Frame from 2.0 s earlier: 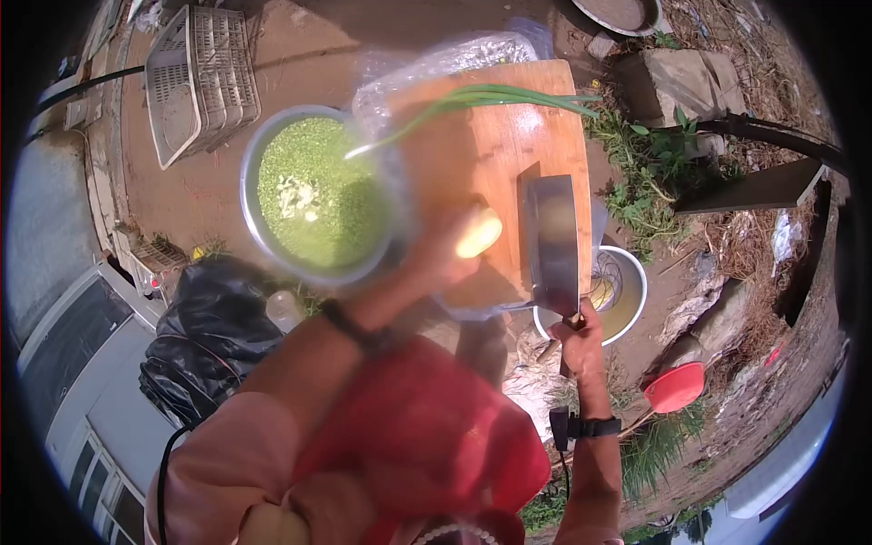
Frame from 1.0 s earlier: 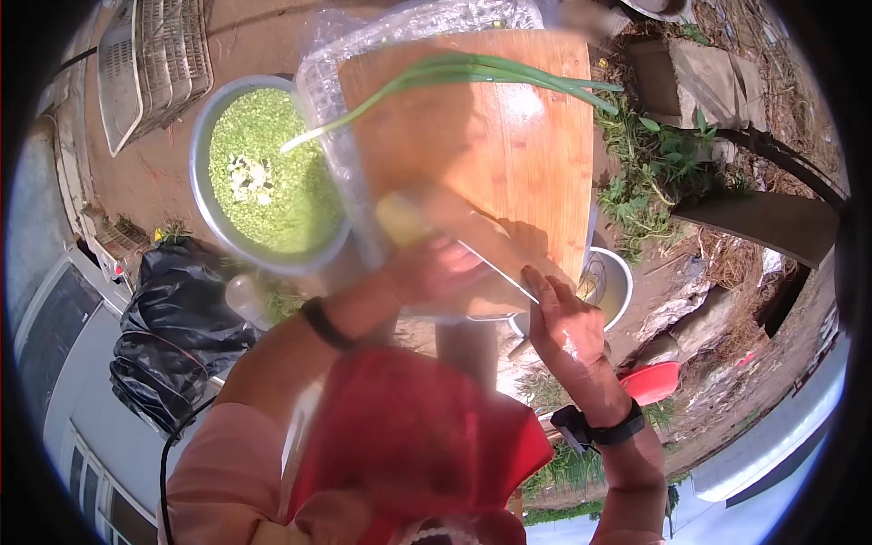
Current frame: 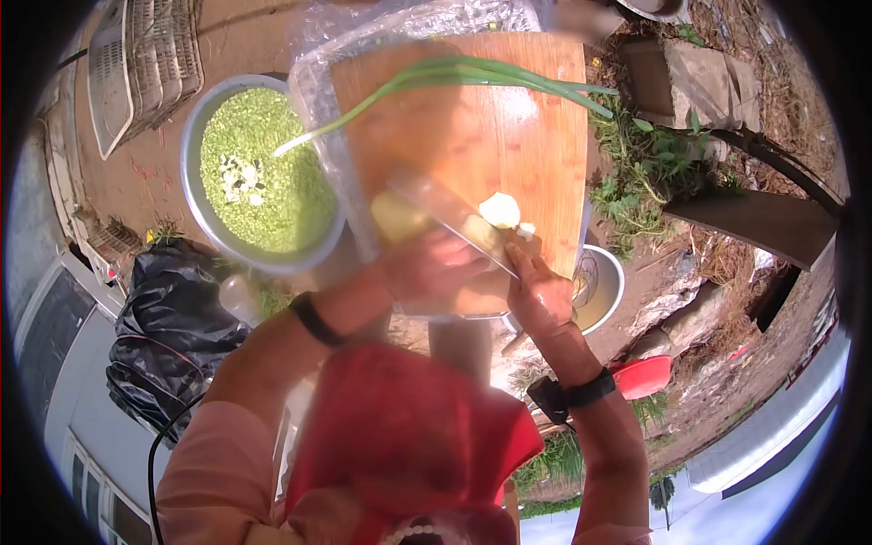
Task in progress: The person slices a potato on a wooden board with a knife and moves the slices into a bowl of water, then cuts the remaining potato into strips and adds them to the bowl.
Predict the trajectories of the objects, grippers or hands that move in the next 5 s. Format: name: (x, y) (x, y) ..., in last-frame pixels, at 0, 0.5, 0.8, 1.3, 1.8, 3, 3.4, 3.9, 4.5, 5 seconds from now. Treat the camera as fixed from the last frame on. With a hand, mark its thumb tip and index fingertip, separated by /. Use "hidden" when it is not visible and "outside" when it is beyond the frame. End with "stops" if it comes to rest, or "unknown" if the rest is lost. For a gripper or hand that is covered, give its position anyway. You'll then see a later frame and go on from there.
metal cleaver: (461, 222) (483, 251) (477, 245) (462, 225) (486, 266) (456, 230) (470, 267) (466, 274) (450, 238) (446, 228)
peeled yellow potato: (432, 230) (431, 230) (429, 228) (429, 226) (429, 228) (425, 229) (426, 229) (421, 228) (421, 223) (416, 221)
left hand: (463, 270)/(485, 260) (454, 274)/(474, 261) (457, 266)/(470, 257) (461, 265)/(479, 255) (453, 271)/(469, 261) (453, 264)/(464, 259) (432, 267)/(453, 261) (425, 269)/(442, 257) (433, 256)/(448, 254) (435, 264)/(445, 257)
right hand: (519, 266)/(509, 243) (535, 302)/(525, 275) (533, 304)/(523, 274) (514, 276)/(505, 250) (531, 329)/(526, 300) (498, 288)/(496, 264) (509, 336)/(508, 306) (509, 341)/(506, 319) (487, 308)/(491, 274) (474, 287)/(479, 271)

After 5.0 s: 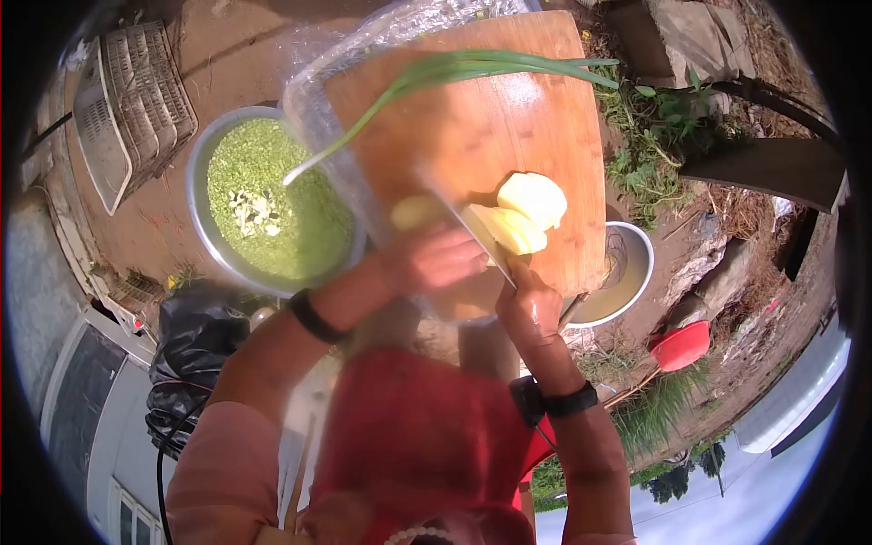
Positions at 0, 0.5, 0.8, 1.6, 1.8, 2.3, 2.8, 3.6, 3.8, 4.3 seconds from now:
metal cleaver: (471, 229) (473, 228) (486, 288) (486, 282) (476, 253) (484, 288) (462, 231) (442, 231) (443, 220) (464, 275)
left hand: (466, 268)/(476, 259) (467, 247)/(405, 203) (446, 246)/(402, 202) (452, 232)/(400, 195) (459, 240)/(406, 203) (445, 240)/(408, 208) (439, 236)/(400, 203) stops
right hand: (509, 284)/(512, 267) (514, 291)/(511, 263) (529, 355)/(528, 321) (530, 352)/(526, 326) (512, 315)/(507, 297) (526, 357)/(522, 334) (496, 283)/(494, 264) (485, 298)/(488, 287) (478, 293)/(486, 285) (496, 348)/(506, 325)

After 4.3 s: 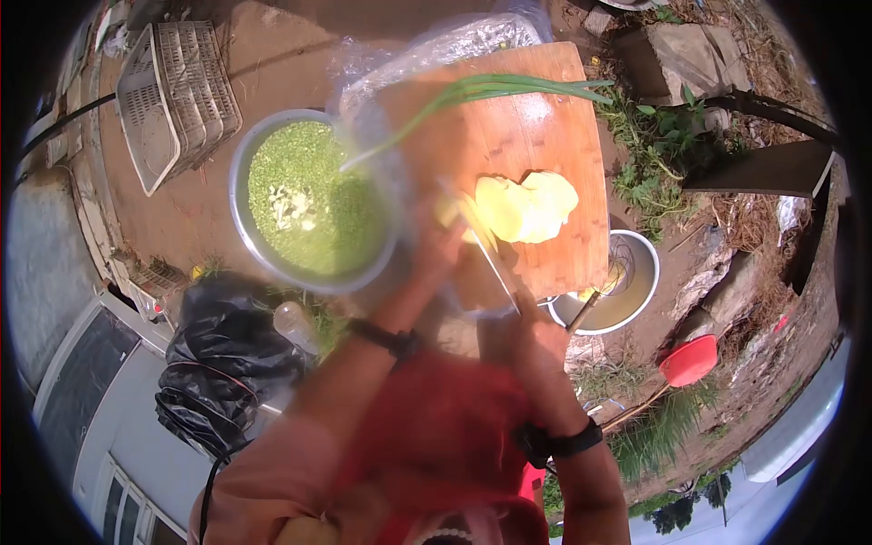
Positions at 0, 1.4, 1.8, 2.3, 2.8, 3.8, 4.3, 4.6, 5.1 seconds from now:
metal cleaver: (486, 252) (482, 250) (459, 198) (466, 226) (471, 213) (461, 220) (473, 250) (470, 236) (460, 213)
left hand: (462, 219)/(434, 192) (458, 221)/(434, 203) (468, 226)/(446, 202) (453, 221)/(434, 201) (466, 229)/(441, 209) (456, 224)/(439, 203) (456, 233)/(443, 208) (456, 236)/(452, 212) (450, 216)/(434, 204)
right hand: (511, 316)/(521, 296) (503, 309)/(503, 293) (482, 256)/(484, 239) (496, 287)/(495, 261) (492, 273)/(493, 261) (488, 276)/(490, 260) (501, 312)/(502, 289) (493, 303)/(495, 282) (483, 262)/(483, 243)

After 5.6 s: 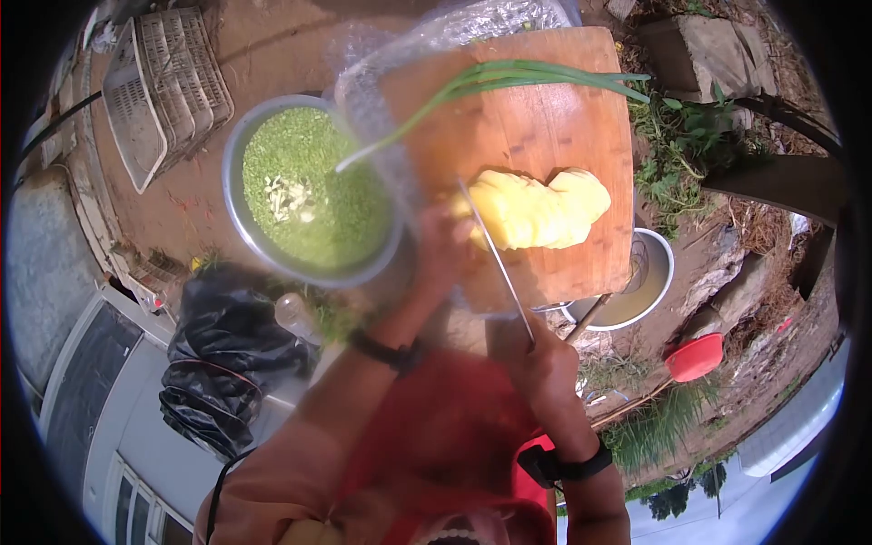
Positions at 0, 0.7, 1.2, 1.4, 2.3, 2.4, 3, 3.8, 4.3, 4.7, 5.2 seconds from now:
metal cleaver: (500, 266) (461, 200) (498, 245) (504, 260) (463, 192) (469, 196) (594, 192) (560, 182) (559, 192) (570, 209) (568, 207)
peeled yellow potato: (485, 211) (488, 209) (500, 211) (504, 211) (514, 210) (520, 209) (533, 207) stops
left hand: (469, 221)/(448, 205) (464, 219)/(450, 202) (467, 217)/(446, 199) (464, 219)/(446, 201) (465, 222)/(450, 205) (467, 222)/(449, 202) (548, 230)/(526, 180) (564, 230)/(569, 220) (559, 230)/(573, 222) (555, 227)/(565, 221) (566, 229)/(571, 222)
right hand: (524, 332)/(521, 310) (481, 245)/(486, 222) (518, 320)/(519, 309) (520, 327)/(522, 314) (480, 248)/(484, 240) (480, 252)/(483, 240) (609, 265)/(614, 237) (621, 226)/(610, 198) (621, 236)/(610, 216) (622, 262)/(617, 238) (615, 265)/(608, 233)

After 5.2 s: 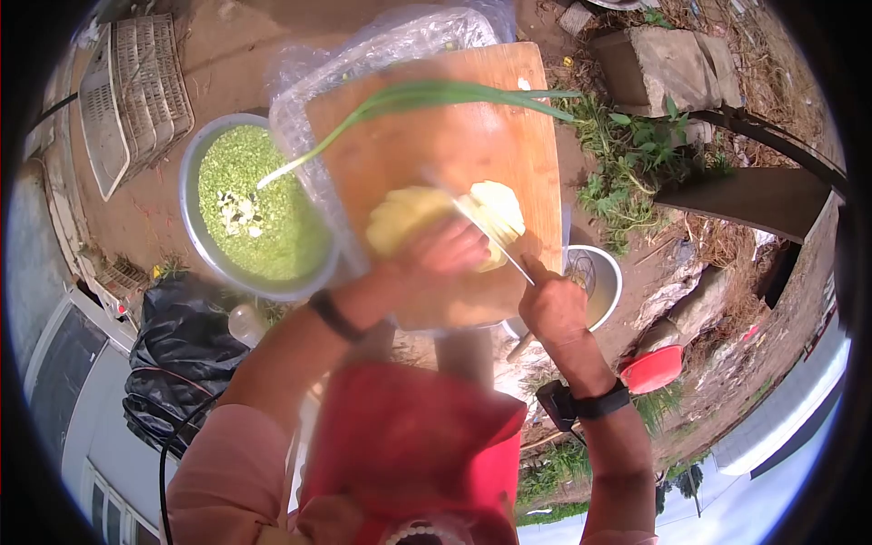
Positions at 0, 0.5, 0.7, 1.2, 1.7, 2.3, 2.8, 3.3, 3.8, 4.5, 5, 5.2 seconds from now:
metal cleaver: (485, 229) (485, 254) (485, 241) (472, 233) (456, 228) (439, 228) (432, 223) (425, 209) (432, 207) (401, 236) (404, 226) (410, 226)
left hand: (477, 252)/(482, 244) (455, 259)/(465, 252) (458, 258)/(474, 249) (456, 257)/(468, 250) (451, 256)/(459, 248) (433, 245)/(434, 240) (436, 247)/(440, 240) (435, 249)/(443, 236) (406, 272)/(424, 254) (389, 272)/(414, 256) (385, 273)/(408, 254) (381, 272)/(407, 257)
right hand: (535, 287)/(528, 254) (533, 326)/(528, 289) (530, 307)/(522, 279) (518, 302)/(513, 274) (509, 300)/(503, 268) (492, 301)/(488, 271) (483, 292)/(481, 266) (470, 265)/(464, 243) (460, 265)/(463, 247) (441, 303)/(445, 267) (446, 295)/(451, 264) (449, 295)/(451, 264)

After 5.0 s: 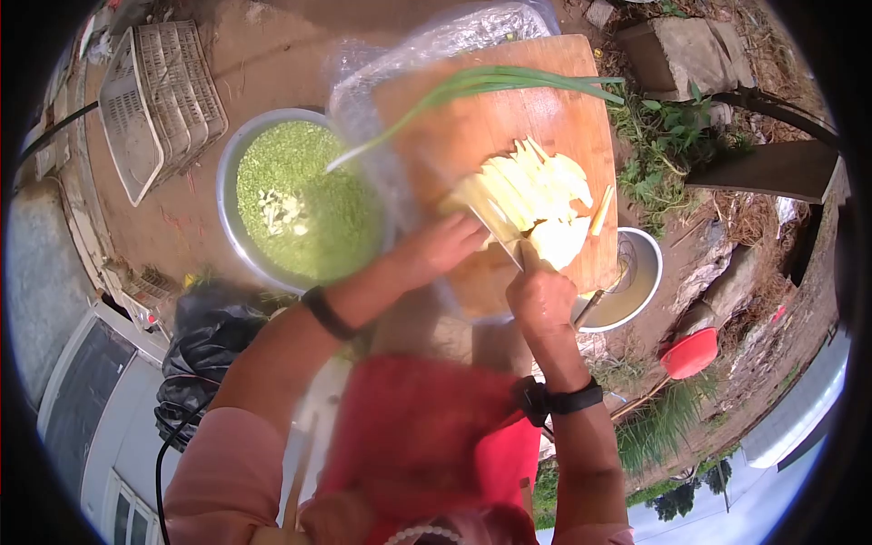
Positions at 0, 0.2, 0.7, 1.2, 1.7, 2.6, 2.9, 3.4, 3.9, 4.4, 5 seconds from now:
metal cleaver: (477, 206) (484, 205) (466, 227) (459, 222) (476, 246) (459, 242) (456, 245) (459, 250) (461, 250) (490, 256) (489, 220)
peeled yellow potato: (516, 199) (518, 198) (516, 204) (515, 202) (508, 205) (507, 207) (507, 206) (506, 208) (505, 206) (507, 206) (499, 204)
left hand: (465, 250)/(488, 230) (460, 250)/(485, 233) (451, 252)/(470, 237) (452, 253)/(469, 240) (434, 262)/(445, 246) (458, 266)/(464, 250) (457, 267)/(464, 254) (454, 276)/(461, 266) (454, 272)/(461, 261) (457, 260)/(448, 248) (498, 229)/(459, 217)
right hand: (521, 271)/(524, 240) (524, 270)/(525, 240) (512, 283)/(511, 255) (501, 275)/(500, 261) (510, 291)/(505, 262) (509, 291)/(502, 267) (506, 290)/(497, 264) (506, 303)/(501, 280) (497, 289)/(491, 275) (581, 252)/(567, 241) (565, 197)/(553, 189)

